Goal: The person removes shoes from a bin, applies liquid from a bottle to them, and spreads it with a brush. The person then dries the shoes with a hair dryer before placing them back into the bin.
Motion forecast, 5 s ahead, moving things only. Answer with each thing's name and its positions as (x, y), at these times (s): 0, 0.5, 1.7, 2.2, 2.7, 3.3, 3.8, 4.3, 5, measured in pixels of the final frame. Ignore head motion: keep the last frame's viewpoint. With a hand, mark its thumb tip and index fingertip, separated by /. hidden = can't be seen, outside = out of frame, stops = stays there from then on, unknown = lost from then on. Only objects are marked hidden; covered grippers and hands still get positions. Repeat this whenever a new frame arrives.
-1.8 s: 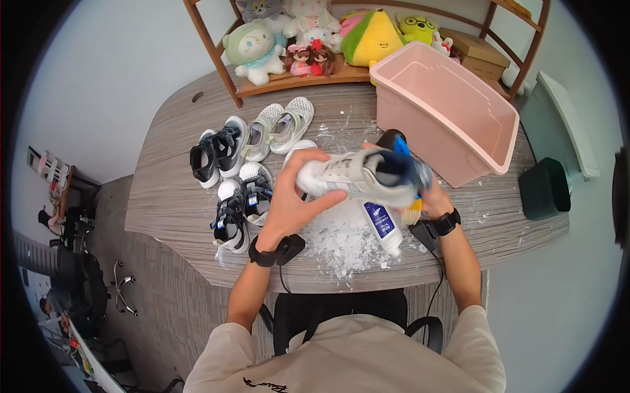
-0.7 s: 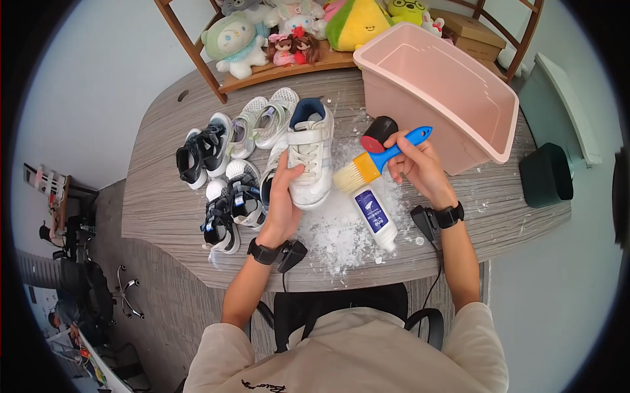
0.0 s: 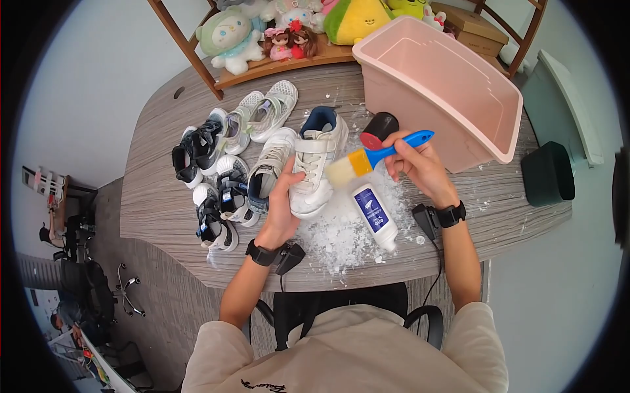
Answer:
white sneaker with navy lining: (316, 160) (312, 152) (327, 167) (321, 157) (303, 142) (312, 177) (311, 204) (311, 202) (309, 198)
paint brush with blue handle: (374, 157) (377, 146) (393, 131) (397, 128) (394, 164) (403, 170) (385, 159) (375, 158) (385, 137)
left hand: (297, 174)/(305, 154) (303, 168)/(308, 146) (302, 185)/(311, 156) (293, 167)/(301, 144) (302, 174)/(283, 142) (275, 153)/(299, 150) (291, 161)/(316, 169) (289, 160)/(313, 165) (283, 159)/(312, 162)
right hand: (399, 141)/(385, 145) (401, 136)/(382, 144) (419, 124)/(398, 126) (422, 129)/(396, 129) (434, 131)/(402, 164) (422, 123)/(406, 150) (411, 137)/(391, 146) (410, 150)/(387, 164) (424, 131)/(395, 143)

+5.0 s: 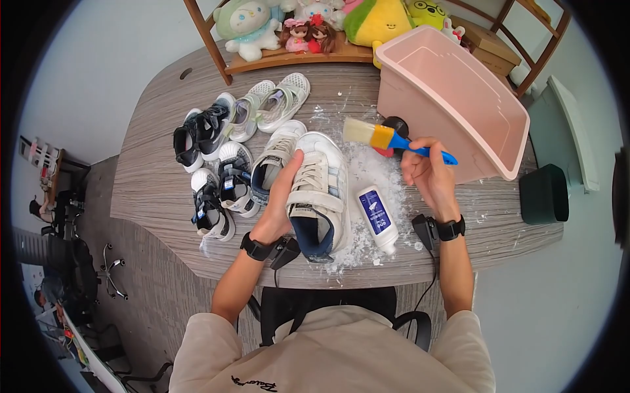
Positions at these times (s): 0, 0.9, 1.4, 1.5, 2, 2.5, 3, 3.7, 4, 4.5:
white sneaker with navy lining: (317, 195) (328, 202) (318, 182) (318, 177) (333, 145) (336, 150) (321, 148) (303, 151) (306, 152) (309, 153)
paint brush with blue handle: (401, 142) (390, 154) (411, 186) (417, 199) (389, 175) (394, 164) (396, 142) (388, 172) (404, 153) (383, 170)
left hand: (295, 151)/(323, 159) (313, 159)/(331, 163) (286, 149)/(312, 149) (278, 148)/(304, 143) (302, 164)/(310, 141) (311, 178)/(310, 153) (320, 180)/(314, 142) (317, 169)/(313, 148) (306, 161)/(314, 145) (319, 166)/(317, 150)
right hand: (438, 141)/(409, 149) (435, 143)/(401, 165) (456, 141)/(427, 191) (456, 142)/(434, 199) (425, 138)/(391, 165) (417, 154)/(402, 156) (421, 140)/(404, 139) (417, 151)/(393, 169) (442, 138)/(413, 147) (398, 163)/(390, 162)

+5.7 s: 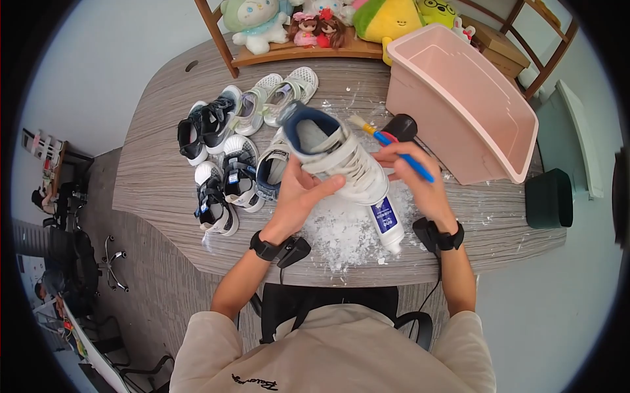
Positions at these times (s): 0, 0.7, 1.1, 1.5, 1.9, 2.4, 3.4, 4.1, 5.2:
white sneaker with navy lining: (336, 157) (345, 154) (354, 189) (339, 166) (309, 146) (316, 150) (336, 164) stops
paint brush with blue handle: (390, 145) (413, 127) (417, 131) (429, 126) (401, 162) (397, 172) (414, 174) (411, 159) (376, 155)
left hand: (341, 179)/(324, 146) (265, 151)/(328, 137) (337, 198)/(350, 165) (320, 171)/(328, 152) (287, 154)/(305, 144) (292, 158)/(309, 151) (322, 177)/(324, 138) (325, 175)/(324, 143) (321, 170)/(321, 140)
right hand: (390, 166)/(384, 152) (394, 174)/(400, 132) (399, 153)/(402, 131) (439, 132)/(424, 117) (408, 171)/(389, 158) (416, 160)/(390, 169) (451, 148)/(424, 178) (427, 150)/(411, 162) (399, 184)/(384, 175)

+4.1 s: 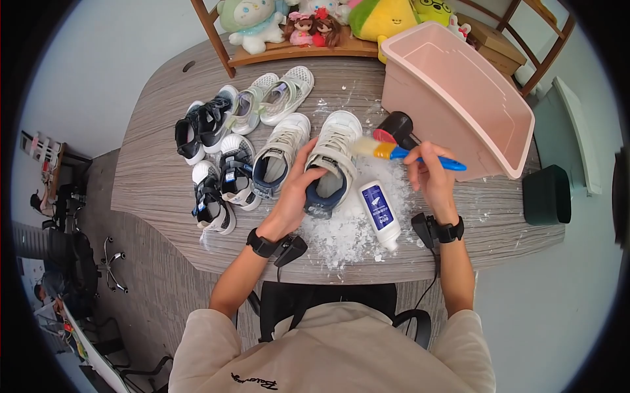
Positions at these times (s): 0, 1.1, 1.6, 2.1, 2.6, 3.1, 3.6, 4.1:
white sneaker with navy lining: (331, 163) (328, 161) (324, 154) (324, 152) (327, 155) (321, 152) (311, 145) (312, 146)
paint brush with blue handle: (405, 154) (370, 152) (364, 162) stops
white bottle with blue label: (380, 213) (380, 213) (378, 220) (395, 147) (404, 131) (402, 137) (378, 153) (375, 179)
left hand: (320, 172)/(320, 141) (316, 168)/(316, 138) (308, 161)/(315, 140) (300, 158)/(316, 154) (302, 162)/(317, 156) (298, 160)/(316, 154) (287, 157)/(304, 149) (287, 155)/(304, 148)
right hand: (421, 147)/(406, 158) (394, 181)/(380, 172) (366, 221)/(376, 192) (399, 147)/(409, 139) (417, 130)/(420, 123) (416, 134)/(416, 129) (386, 167)/(392, 149) (384, 197)/(381, 173)

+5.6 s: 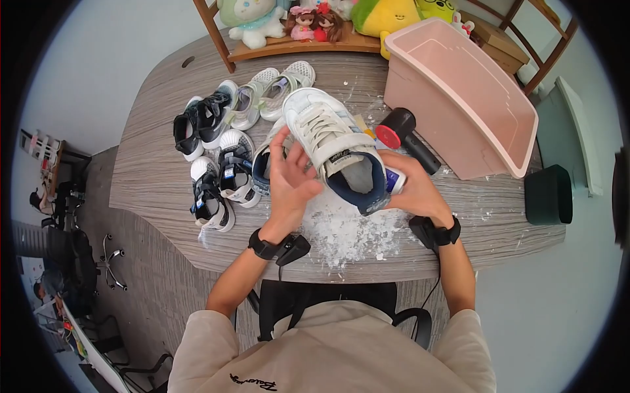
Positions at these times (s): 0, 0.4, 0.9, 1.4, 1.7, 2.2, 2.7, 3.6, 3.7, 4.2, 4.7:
white sneaker with navy lining: (335, 149) (339, 161) (340, 153) (306, 135) (298, 132) (307, 135) (314, 138) (337, 152) (334, 150) (321, 141) (321, 136)
white bottle with blue label: (393, 181) (418, 165) (412, 119) (378, 163) (370, 199) (341, 166) stops
black and red hair dryer: (402, 133) (402, 133) (402, 133) (402, 133) (402, 133) (395, 131) (394, 131) (406, 115) (403, 117) (369, 150) (381, 169)
left hand: (322, 181)/(285, 123) (297, 155)/(296, 134) (315, 170)/(324, 138) (290, 156)/(301, 130) (282, 153)/(293, 126) (287, 154)/(301, 126) (294, 157)/(305, 128) (310, 167)/(326, 139) (311, 165)/(326, 138) (299, 161)/(324, 146) (311, 157)/(323, 135)
right hand: (372, 207)/(364, 168) (394, 167)/(387, 147) (417, 134)/(422, 119) (385, 182)/(386, 152) (380, 209)/(372, 177) (408, 149)/(415, 129) (402, 153)/(413, 137) (431, 130)/(393, 133) (429, 132)/(388, 136) (404, 160)/(365, 179) (400, 213)/(383, 197)

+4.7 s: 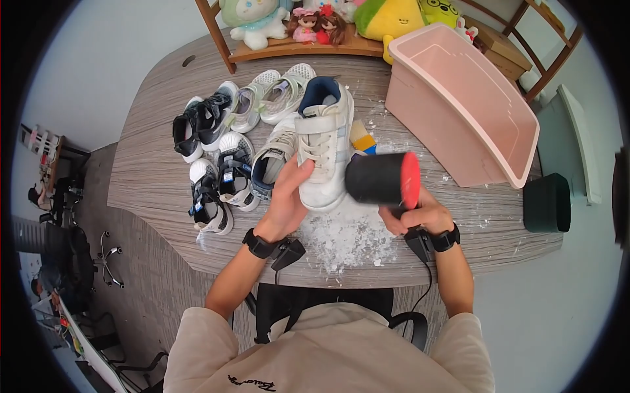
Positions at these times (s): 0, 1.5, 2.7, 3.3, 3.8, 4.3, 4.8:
white sneaker with navy lining: (323, 141) (363, 199) (313, 149) (305, 144) (330, 156) (330, 153) (326, 146)
black and red hair dryer: (384, 182) (430, 137) (389, 162) (370, 195) (406, 134) (400, 137) (401, 139)
left hand: (312, 164)/(324, 140) (344, 222)/(357, 169) (291, 167)/(312, 162) (293, 164)/(315, 160) (312, 190)/(321, 172) (307, 184)/(314, 170) (309, 166)/(318, 166)
right hand: (400, 222)/(384, 205) (411, 146)/(407, 144) (403, 181)/(367, 186) (382, 221)/(372, 222) (409, 149)/(384, 157) (402, 162)/(414, 149) (413, 154)/(426, 133)

